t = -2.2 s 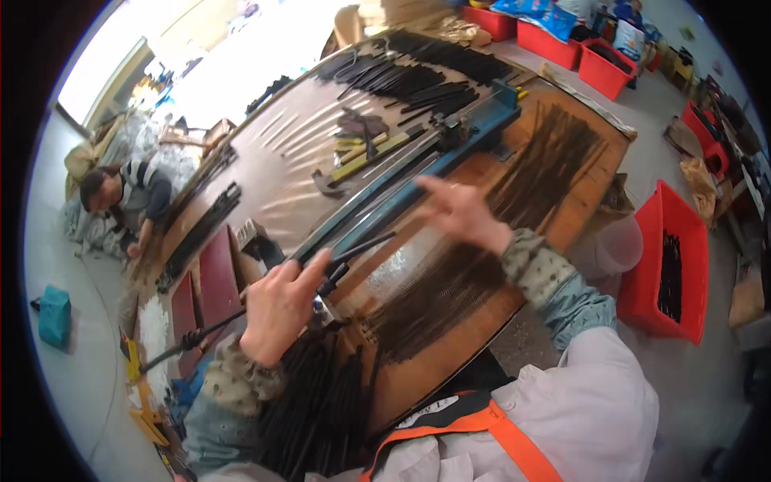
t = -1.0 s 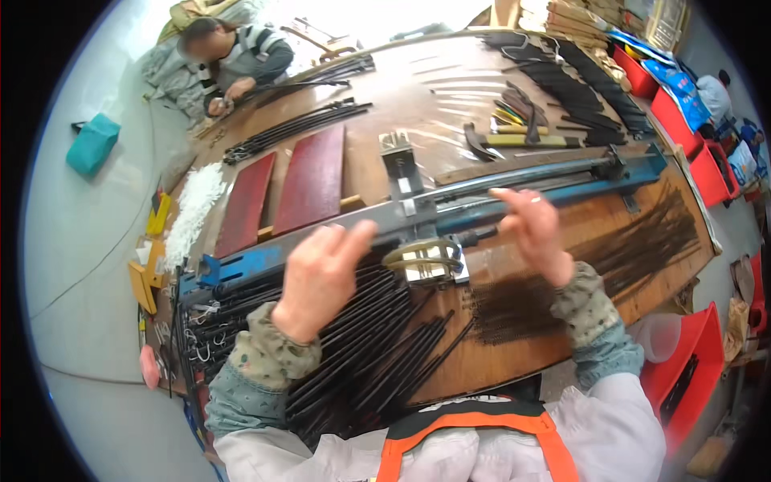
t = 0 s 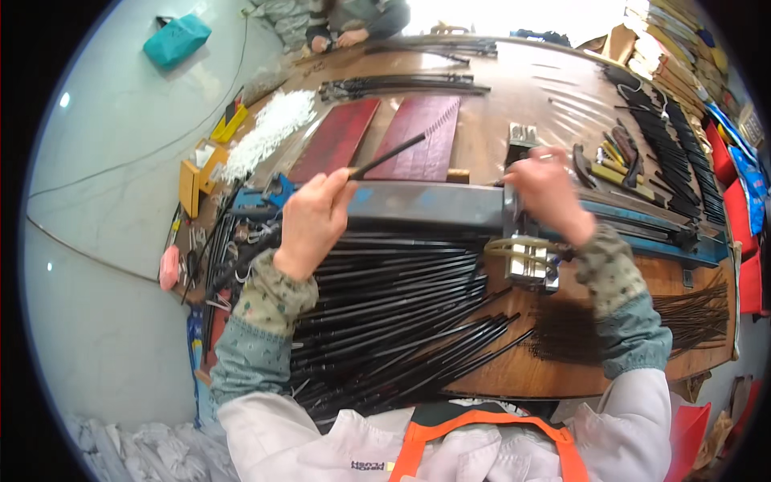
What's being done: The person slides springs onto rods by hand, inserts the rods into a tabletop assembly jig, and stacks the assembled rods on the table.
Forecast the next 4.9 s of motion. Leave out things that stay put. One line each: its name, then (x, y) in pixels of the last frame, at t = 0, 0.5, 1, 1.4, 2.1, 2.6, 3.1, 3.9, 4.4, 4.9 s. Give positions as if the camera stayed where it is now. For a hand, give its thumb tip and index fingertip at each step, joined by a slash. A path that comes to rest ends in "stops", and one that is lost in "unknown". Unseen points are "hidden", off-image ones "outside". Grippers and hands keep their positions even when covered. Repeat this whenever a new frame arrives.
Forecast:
black rod with end fitting: (311, 205) (407, 192) (401, 185) (438, 180) (424, 186) (373, 145) (373, 145) hidden hidden hidden
black rod with end fitting: hidden hidden hidden hidden hidden hidden (361, 267) (457, 311) (571, 236) (520, 220)
long thin coil spring: (476, 102) (596, 210) (596, 206) (591, 205) hidden hidden hidden hidden hidden hidden
long thin coil spring: hidden hidden hidden hidden hidden hidden (620, 319) (623, 326) (655, 287) (643, 281)
left hand: (352, 186)/(350, 174) (485, 196)/(469, 194) (493, 189)/(488, 188) (493, 191)/(481, 189) (493, 192)/(486, 191) (426, 248)/(419, 244) (448, 283)/(443, 280) (527, 328)/(533, 316) (583, 252)/(621, 244) (541, 229)/(572, 226)
right hand: (512, 182)/(516, 182) (652, 222)/(655, 222) (651, 215)/(654, 216) (628, 239)/(629, 222) (568, 268)/(572, 256) (557, 299)/(558, 291) (551, 302)/(553, 302) (551, 331)/(554, 307) (630, 264)/(646, 240) (610, 262)/(612, 248)

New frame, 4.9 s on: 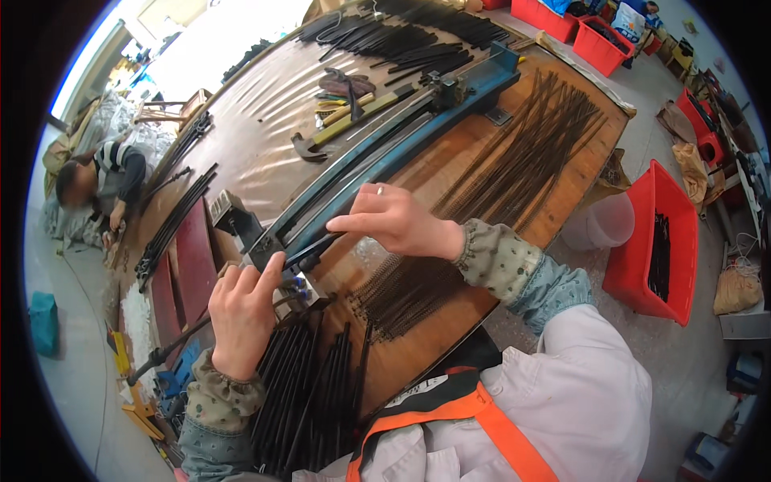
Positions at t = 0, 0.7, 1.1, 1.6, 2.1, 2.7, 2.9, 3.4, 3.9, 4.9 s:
black rod with end fitting: (235, 304) (168, 326) (187, 360) (188, 364) (211, 324) (234, 288) (236, 283) (233, 294) (192, 289) (187, 207)
long thin coil spring: (404, 205) (181, 179) (157, 221) (169, 201) (282, 213) (323, 183) (311, 194) hidden hidden hidden
left hand: (264, 283)/(279, 255) (151, 333)/(140, 320) (171, 364)/(160, 353) (176, 353)/(166, 344) (208, 321)/(203, 311) (247, 267)/(242, 269) (251, 265)/(245, 267) (246, 268)/(243, 275) (206, 288)/(201, 285) (346, 362)/(339, 341)
right hand: (353, 229)/(331, 226) (238, 248)/(238, 244) (243, 263)/(247, 254) (237, 257)/(237, 250) (369, 134)/(369, 135) (399, 120)/(401, 117) (394, 136)/(376, 127) (351, 247)/(337, 235) (376, 292)/(374, 276) (383, 307)/(368, 301)

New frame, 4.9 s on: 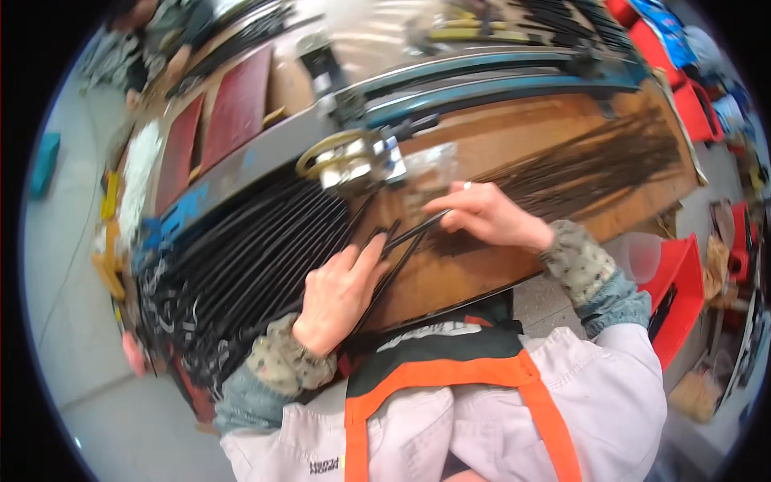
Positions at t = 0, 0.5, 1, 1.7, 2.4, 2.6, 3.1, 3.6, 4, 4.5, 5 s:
black rod with end fitting: (331, 280) (344, 131) (389, 103) (311, 117) (138, 224) (147, 229) (231, 151) (238, 157) (238, 155) (243, 150) (205, 142)
long thin coil spring: (530, 181) (552, 137) (573, 118) (529, 121) (265, 7) (219, 69) (449, 60) (433, 67) (417, 70) hidden hidden
left hand: (376, 265)/(380, 238) (378, 141)/(409, 102) (447, 112)/(455, 98) (358, 120)/(390, 96) (148, 211)/(140, 197) (158, 210)/(150, 196) (300, 119)/(288, 120) (307, 115)/(298, 119) (302, 123)/(292, 127) (300, 123)/(292, 129) (235, 129)/(233, 127)
right hand: (444, 220)/(429, 207) (524, 129)/(533, 94) (561, 101)/(573, 77) (488, 120)/(491, 80) (305, 102)/(305, 101) (300, 119)/(306, 112) (524, 56)/(526, 55) (519, 54)/(523, 55) (504, 73)/(488, 52) (432, 139)/(424, 123) (441, 212)/(443, 190)

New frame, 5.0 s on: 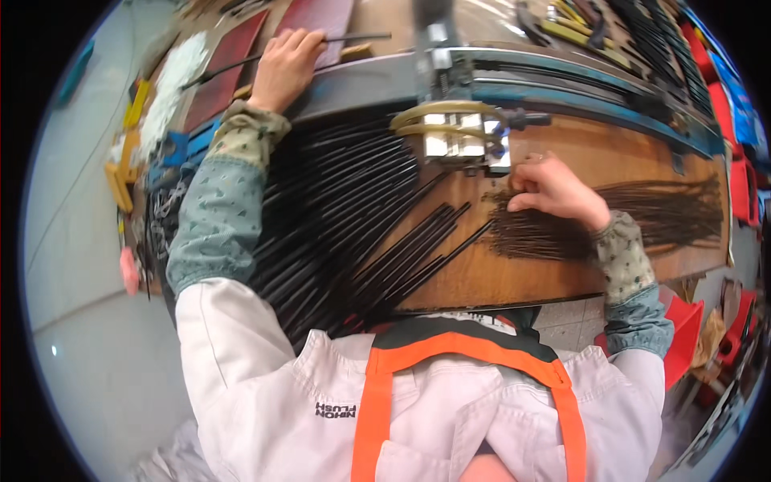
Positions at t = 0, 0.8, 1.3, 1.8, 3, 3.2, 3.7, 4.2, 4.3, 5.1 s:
black rod with end fitting: hidden (341, 289) (448, 183) (595, 110) (563, 98) (557, 91) (503, 66) (253, 19) (208, 68) (197, 135)
long thin coil spring: (596, 205) (588, 189) (621, 200) (667, 191) (645, 159) (649, 164) (648, 173) hidden outside (442, 20)
left hand: (325, 47)/(323, 43) (452, 232)/(443, 231) (469, 189)/(487, 173) (581, 129)/(611, 117) (565, 115)/(594, 106) (559, 112)/(587, 101) (501, 80)/(541, 66) (284, 8)/outside (242, 47)/(236, 31) (233, 110)/(229, 96)
right hand: (514, 210)/(523, 189) (517, 182)/(516, 182) (559, 182)/(575, 153) (646, 166)/(667, 143) (680, 154)/(680, 151) (638, 151)/(649, 128) (605, 150)/(619, 121) (509, 44)/(501, 45) (440, 34)/(439, 28) (565, 54)/(554, 46)

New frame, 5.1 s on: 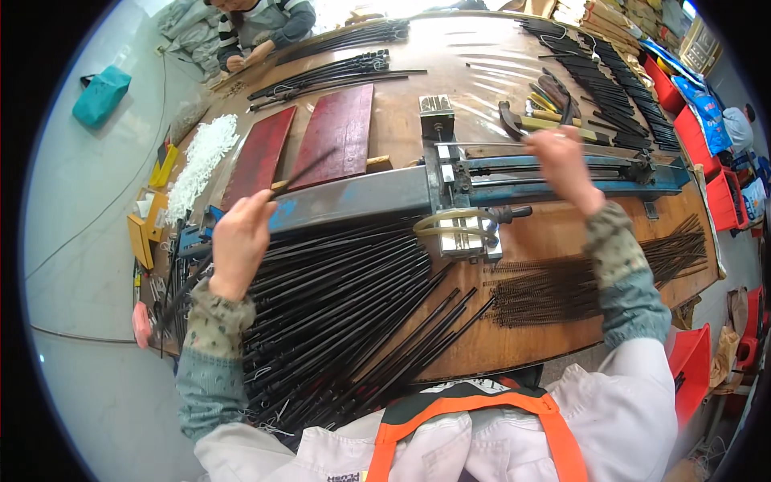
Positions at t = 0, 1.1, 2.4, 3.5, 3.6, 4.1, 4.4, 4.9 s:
black rod with end fitting: (243, 223) (335, 182) (315, 145) hidden hidden hidden hidden hidden
black rod with end fitting: hidden hidden hidden (437, 273) (462, 217) (501, 196) (473, 192) (399, 210)
long thin coil spring: (440, 139) (522, 161) hidden hidden hidden hidden hidden hidden
long thin coil spring: hidden hidden (582, 267) (569, 238) (590, 224) (599, 221) (594, 220) (563, 209)
left hand: (274, 207)/(270, 193) (412, 177)/(397, 179) (399, 298)/(390, 296) (463, 271)/(486, 251) (462, 216)/(511, 189) (504, 198)/(523, 186) (476, 195)/(501, 176) (406, 212)/(444, 183)
right hand: (536, 148)/(526, 143) (588, 169)/(581, 155) (524, 264)/(522, 258) (550, 253)/(557, 219) (578, 221)/(596, 188) (583, 202)/(597, 180) (556, 220)/(557, 198) (541, 210)/(546, 183)

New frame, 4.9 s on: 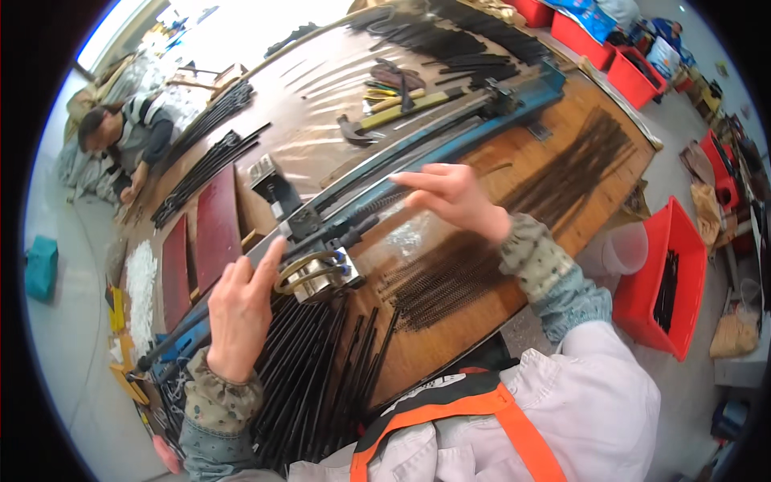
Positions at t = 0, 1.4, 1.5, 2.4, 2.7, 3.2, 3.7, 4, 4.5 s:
black rod with end fitting: (247, 283) (203, 294) (215, 275) (228, 267) (229, 273) (199, 275) (182, 249) hidden hidden
black rod with end fitting: hidden hidden hidden hidden hidden hidden (274, 386) (292, 381) (293, 269)
long thin coil spring: (422, 190) (342, 178) (382, 152) (338, 178) hidden hidden hidden hidden hidden
long thin coil spring: hidden hidden hidden hidden hidden hidden (473, 234) (452, 246) (470, 182)
left hand: (267, 276)/(281, 236) (241, 269)/(238, 260) (270, 236)/(263, 236) (271, 233)/(265, 240) (273, 239)/(267, 246) (230, 259)/(225, 257) (309, 330)/(300, 331) (365, 326)/(355, 326) (339, 247)/(341, 232)
right hand: (400, 203)/(388, 176) (433, 120)/(431, 117) (449, 116)/(448, 114) (411, 199)/(393, 188) (387, 228)/(375, 216) (405, 280)/(397, 265) (397, 258)/(402, 261) (397, 281)/(388, 278) (479, 173)/(477, 142)

